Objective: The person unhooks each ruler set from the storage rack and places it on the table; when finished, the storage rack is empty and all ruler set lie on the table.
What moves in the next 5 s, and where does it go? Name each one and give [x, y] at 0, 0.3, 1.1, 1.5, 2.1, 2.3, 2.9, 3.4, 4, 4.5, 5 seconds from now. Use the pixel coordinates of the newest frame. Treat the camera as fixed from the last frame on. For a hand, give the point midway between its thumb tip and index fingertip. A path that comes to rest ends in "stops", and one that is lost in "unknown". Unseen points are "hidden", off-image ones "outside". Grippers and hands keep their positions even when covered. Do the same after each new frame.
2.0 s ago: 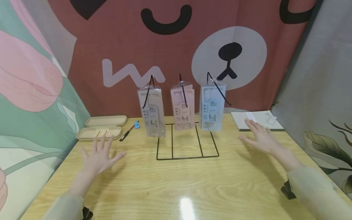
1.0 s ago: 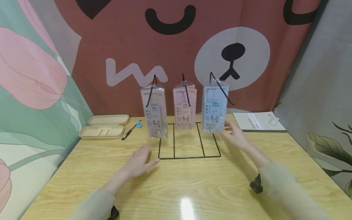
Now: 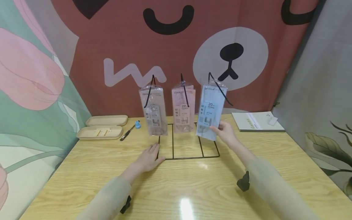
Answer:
blue ruler set pack: [211, 111] [214, 118] [247, 143] [254, 149] [239, 160] [236, 162] stops
grey ruler set pack: hidden hidden [210, 106] [210, 106] [210, 106] [210, 106] [210, 106] [210, 106] [210, 113] [221, 130] [257, 138]
right hand: [212, 125] [216, 134] [249, 159] [264, 161] [255, 166] [247, 148] [229, 125] [215, 119] [210, 126] [221, 147] [259, 157]

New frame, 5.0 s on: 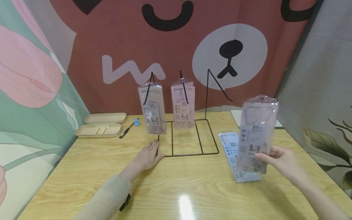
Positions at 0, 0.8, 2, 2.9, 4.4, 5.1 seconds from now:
grey ruler set pack: [256, 135] [265, 156] [262, 154] stops
pink ruler set pack: [183, 106] [183, 106] [183, 106] [182, 108] [202, 145] [275, 137]
right hand: [258, 153] [278, 158] [208, 124] [184, 122] [209, 163] [289, 148]

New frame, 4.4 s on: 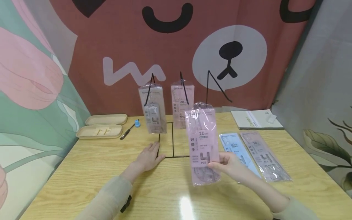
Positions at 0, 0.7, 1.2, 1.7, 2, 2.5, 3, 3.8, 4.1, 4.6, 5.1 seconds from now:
pink ruler set pack: [203, 145] [275, 137] [279, 143] [284, 151] stops
right hand: [209, 164] [290, 148] unknown

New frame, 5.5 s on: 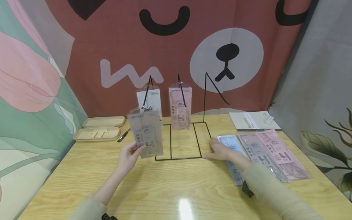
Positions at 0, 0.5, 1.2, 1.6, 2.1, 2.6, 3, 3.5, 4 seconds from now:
grey ruler set pack: [147, 133] [117, 137] [137, 166] [140, 166] stops
white ruler set pack with black cats: [150, 100] [150, 100] [150, 100] [150, 100] [150, 100] [150, 100] [150, 100] [154, 112] [148, 122]
left hand: [147, 145] [121, 150] [134, 169] [128, 155] [139, 133] [146, 124] [152, 122] [157, 128] [152, 139]

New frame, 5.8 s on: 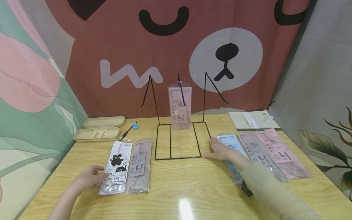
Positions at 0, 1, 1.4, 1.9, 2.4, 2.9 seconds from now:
pink ruler set pack: [180, 108] [180, 108] [180, 108] [180, 107] [182, 110] [181, 117]

